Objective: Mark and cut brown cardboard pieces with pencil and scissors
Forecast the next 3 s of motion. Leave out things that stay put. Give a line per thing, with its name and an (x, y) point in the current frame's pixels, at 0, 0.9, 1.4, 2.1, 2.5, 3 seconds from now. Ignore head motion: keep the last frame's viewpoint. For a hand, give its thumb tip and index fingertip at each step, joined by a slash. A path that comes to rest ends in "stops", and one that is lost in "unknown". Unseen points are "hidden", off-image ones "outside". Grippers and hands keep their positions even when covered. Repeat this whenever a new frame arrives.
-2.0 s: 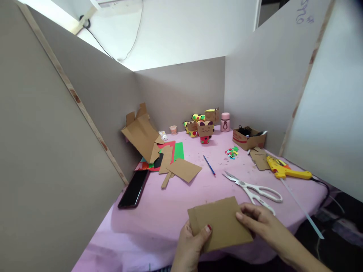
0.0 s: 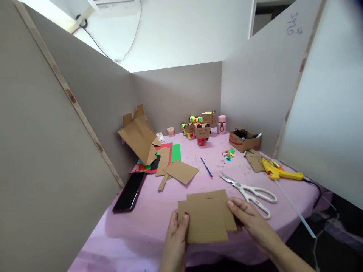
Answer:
smaller brown cardboard rectangle: (206, 218) (204, 201) (205, 202) (206, 207) (206, 206) (206, 214)
larger brown cardboard rectangle: (209, 216) (204, 204) (205, 204) (207, 209) (206, 208) (207, 217)
left hand: (188, 211)/(187, 204) (194, 203)/(190, 195) (197, 202)/(187, 192) (203, 213)/(201, 209) (201, 210)/(200, 203) (205, 216)/(200, 203)
right hand: (226, 201)/(221, 209) (217, 208)/(216, 187) (216, 213)/(213, 193) (219, 209)/(211, 198) (220, 205)/(212, 199) (219, 206)/(211, 205)

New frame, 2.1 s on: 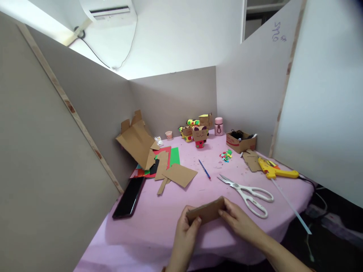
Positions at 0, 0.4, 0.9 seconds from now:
larger brown cardboard rectangle: (206, 212) (205, 211) (206, 219)

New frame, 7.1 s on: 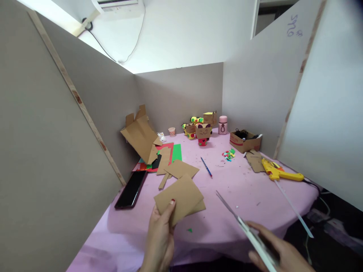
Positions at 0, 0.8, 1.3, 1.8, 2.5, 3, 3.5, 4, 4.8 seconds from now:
white-handled scissors: (246, 228) (248, 196) stops
smaller brown cardboard rectangle: (181, 201) (185, 199) (179, 199) (206, 206) (208, 212) (208, 210) stops
larger brown cardboard rectangle: (178, 199) (216, 204) (213, 212) (222, 209) (222, 208) (223, 209) (224, 209) (223, 208) (222, 206)
left hand: (178, 201)/(171, 191) (187, 197)/(179, 186) (179, 209)/(176, 190) (202, 223)/(200, 192) (204, 230)/(207, 202) (207, 226)/(208, 202) (208, 222)/(210, 205) (212, 222)/(214, 207) (215, 220)/(213, 203)
right hand: (250, 242)/(244, 218) (227, 201)/(225, 204) (230, 206)/(224, 201) (229, 217)/(223, 202) (235, 218)/(225, 202) (231, 222)/(220, 207) (237, 223)/(227, 206) (246, 206)/(235, 195) (213, 168)/(209, 171)

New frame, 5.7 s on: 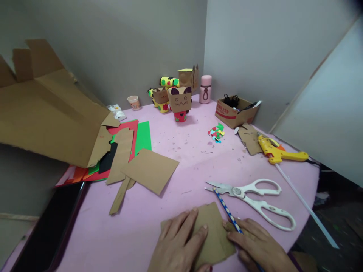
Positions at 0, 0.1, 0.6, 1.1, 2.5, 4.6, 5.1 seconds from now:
blue patterned pencil: (235, 224) (235, 224) (235, 224) (265, 235) (264, 243) hidden (261, 246)
left hand: (207, 263)/(206, 228) (205, 259)/(206, 228) (203, 257)/(206, 230) (199, 257)/(206, 229) (200, 253)/(212, 227) (203, 260)/(212, 227) (199, 266)/(201, 225)
right hand: (237, 247)/(226, 239) (238, 247)/(227, 240) (237, 245)/(225, 240) (253, 230)/(240, 217) (246, 231)/(237, 232) unknown

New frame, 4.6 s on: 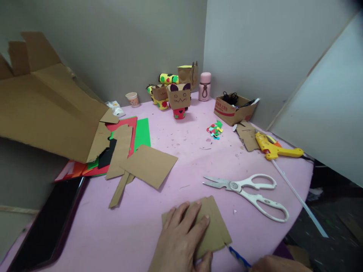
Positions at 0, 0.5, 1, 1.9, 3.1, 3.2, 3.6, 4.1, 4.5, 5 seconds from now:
blue patterned pencil: hidden (256, 238) (254, 241) (249, 231) outside outside (245, 253) (270, 241) (257, 228) (256, 228)
smaller brown cardboard rectangle: (193, 230) (189, 230) (129, 227) (108, 243) (108, 243) (108, 243) (108, 241) (105, 253) stops
larger brown cardboard rectangle: (218, 222) (215, 223) (175, 226) (186, 230) outside outside (199, 250) (200, 247) (199, 239) (199, 240)
left hand: (200, 250)/(209, 220) (196, 255)/(199, 217) (141, 238)/(141, 209) (180, 258)/(189, 221) outside/(176, 265) outside/(143, 240) (129, 245)/(126, 217) (189, 263)/(185, 225) (211, 268)/(202, 224) (213, 271)/(202, 226)

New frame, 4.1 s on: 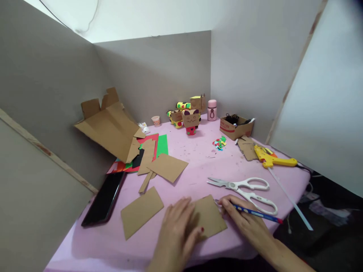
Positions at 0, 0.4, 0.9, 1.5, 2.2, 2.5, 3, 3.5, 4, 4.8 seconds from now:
blue patterned pencil: (249, 212) (241, 204) (240, 205) (247, 208) (253, 229) stops
smaller brown cardboard rectangle: (141, 212) (141, 212) (141, 212) (141, 212) (144, 210) (190, 223) (197, 217) stops
larger brown cardboard rectangle: (202, 219) (203, 219) (203, 219) (203, 219) (202, 220) (211, 216) (216, 214) stops
left hand: (193, 226)/(192, 204) (210, 238)/(205, 209) (211, 239)/(205, 209) (195, 224)/(194, 203) (154, 217)/(148, 197) (195, 242)/(188, 205) (206, 238)/(200, 206) (207, 236)/(201, 205) stops
right hand: (223, 200)/(221, 208) (219, 197)/(221, 208) (218, 197)/(220, 208) (220, 196)/(222, 206) (225, 209)/(220, 210) stops

